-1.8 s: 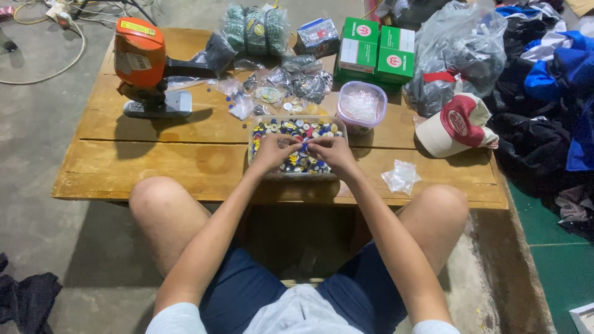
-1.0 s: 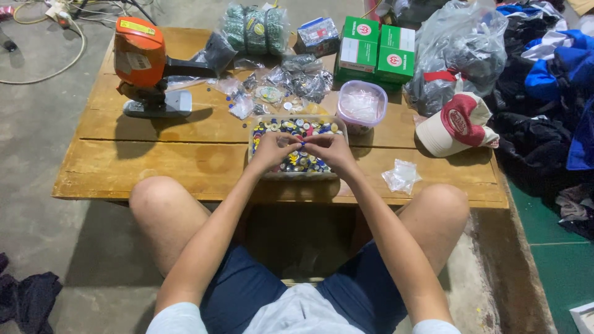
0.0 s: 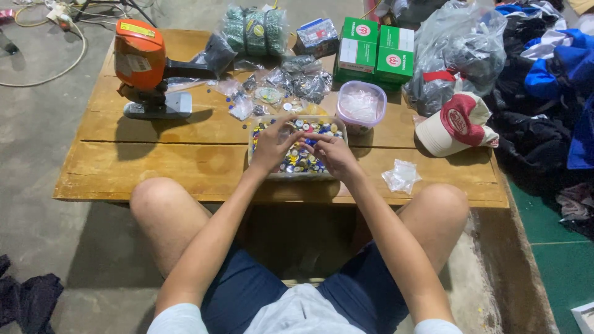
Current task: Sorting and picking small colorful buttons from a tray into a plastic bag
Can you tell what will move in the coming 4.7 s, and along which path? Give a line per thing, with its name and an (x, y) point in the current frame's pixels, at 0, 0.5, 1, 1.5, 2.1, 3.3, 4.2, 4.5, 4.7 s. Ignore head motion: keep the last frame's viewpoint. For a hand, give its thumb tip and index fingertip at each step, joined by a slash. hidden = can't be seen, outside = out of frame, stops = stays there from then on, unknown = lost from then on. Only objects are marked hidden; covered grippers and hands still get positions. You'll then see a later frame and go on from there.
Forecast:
small clear plastic bag: (295, 141) (302, 149) (302, 150) (301, 151) (300, 153) (289, 150) (288, 146) (281, 147) (287, 147)
left hand: (305, 134)/(301, 117) (305, 165)/(311, 130) (305, 168)/(313, 128) (306, 168)/(310, 133) (303, 167)/(302, 156) (296, 157)/(297, 142) (297, 142)/(285, 152) (288, 149)/(274, 153) (296, 152)/(286, 153)
right hand: (314, 150)/(303, 133) (313, 150)/(299, 138) (311, 149)/(310, 139) (300, 152)/(308, 144) (299, 149)/(298, 148) (326, 162)/(326, 166) (312, 151)/(310, 144) (321, 162)/(322, 154) (317, 156)/(312, 151)

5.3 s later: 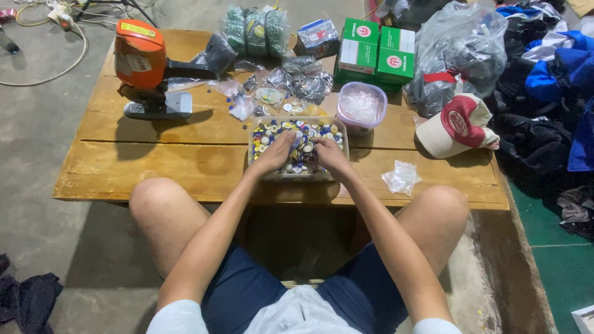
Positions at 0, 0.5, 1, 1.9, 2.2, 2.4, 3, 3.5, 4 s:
left hand: (296, 129)/(294, 131) (299, 129)/(300, 134) (297, 130)/(302, 140) (297, 128)/(301, 131) (298, 128)/(300, 131) (297, 128)/(302, 130) (297, 130)/(303, 132) (299, 128)/(299, 141) (307, 141)/(305, 138)
right hand: (315, 148)/(307, 141) (310, 141)/(306, 140) (310, 156)/(306, 146) (307, 152)/(304, 144) (306, 151)/(303, 144) (309, 150)/(305, 144) (304, 163)/(300, 153) (307, 145)/(304, 139) (308, 136)/(309, 129)

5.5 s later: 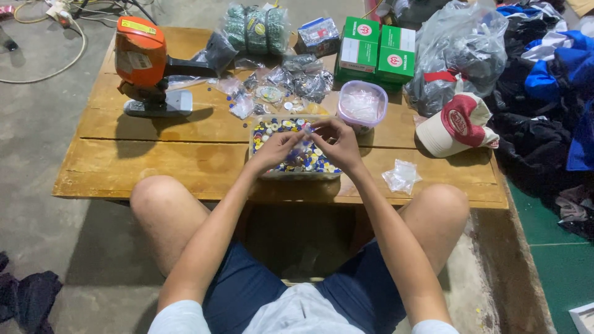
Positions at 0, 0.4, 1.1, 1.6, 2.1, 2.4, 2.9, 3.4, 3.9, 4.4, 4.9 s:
small clear plastic bag: (301, 144) (299, 142) (300, 145) (292, 147) (292, 138) (293, 139) (292, 147) stops
left hand: (302, 133)/(310, 145) (309, 146)/(306, 128) (303, 133)/(314, 143) (299, 140)/(299, 147) (291, 126)/(300, 138) (295, 130)/(299, 135) (296, 136)/(297, 145) (289, 129)/(292, 137) (297, 129)/(300, 140) stops
right hand: (308, 134)/(310, 121) (310, 135)/(310, 126) (308, 132)/(309, 121) (315, 158)/(314, 165) (316, 148)/(309, 152) (309, 148)/(309, 152) (308, 157)/(312, 168) (303, 164)/(302, 159) (314, 156)/(306, 152) (303, 164)/(303, 153) (307, 155)/(306, 153)

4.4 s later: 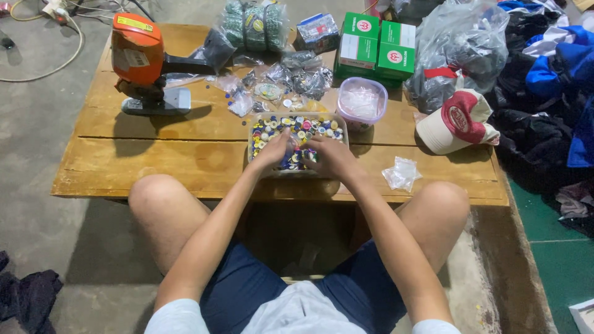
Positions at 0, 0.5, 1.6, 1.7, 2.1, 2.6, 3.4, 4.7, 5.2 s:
small clear plastic bag: (291, 142) (291, 142) (303, 143) (303, 143) (304, 147) (304, 148) (301, 152) (301, 148) (286, 137)
left hand: (295, 128)/(300, 140) (296, 127)/(299, 139) (299, 138)/(306, 144) (303, 137)/(306, 141) (314, 155)/(312, 137) (312, 151)/(311, 141) (308, 161)/(309, 143) (312, 155)/(307, 143) (290, 128)/(293, 129)
right hand: (303, 162)/(302, 151) (307, 153)/(306, 151) (310, 138)/(310, 131) (310, 134)/(310, 128) (317, 133)/(316, 126) (317, 146)/(317, 139) (307, 144)/(309, 137) (314, 141)/(315, 135) (312, 162)/(310, 156)

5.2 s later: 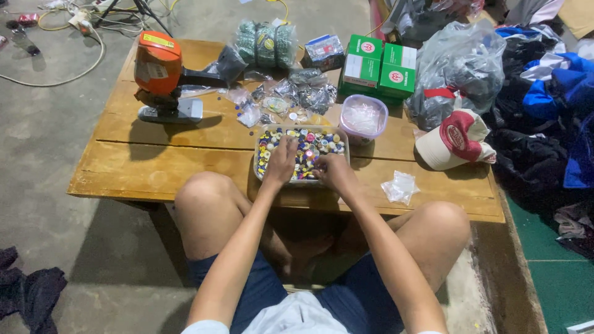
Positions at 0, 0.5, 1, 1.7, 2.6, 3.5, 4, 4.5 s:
small clear plastic bag: (291, 148) (284, 148) (296, 150) (307, 161) (293, 150) stops
left hand: (295, 141)/(298, 142) (286, 135)/(293, 137) (301, 145)/(301, 141) (316, 172)/(312, 149) (301, 147)/(299, 143) (303, 146)/(303, 144) (305, 150)/(304, 149) (311, 154)/(302, 143)
right hand: (314, 173)/(312, 167) (323, 163)/(323, 159) (312, 163)/(313, 157) (319, 151)/(319, 144) (318, 164)/(317, 162) (313, 161)/(313, 157) (310, 164)/(309, 157) (310, 162)/(309, 153)

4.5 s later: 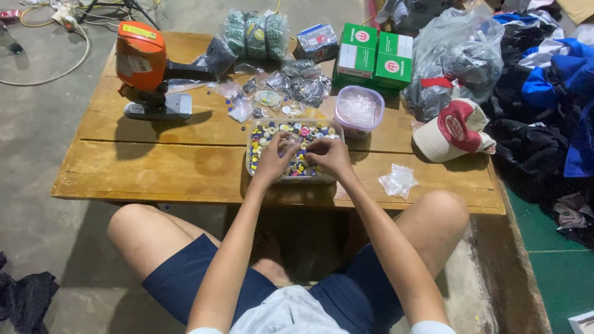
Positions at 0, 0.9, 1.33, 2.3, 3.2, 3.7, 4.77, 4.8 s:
small clear plastic bag: (289, 145) (298, 152) (297, 153) (291, 149) (298, 152) (298, 152) (290, 146) (289, 144)
right hand: (303, 157)/(303, 147) (317, 149)/(308, 135) (310, 146)/(303, 136) (306, 163)/(304, 156) (310, 146)/(308, 140) (309, 148)/(308, 140) (308, 152)/(303, 144) (308, 152)/(304, 143)

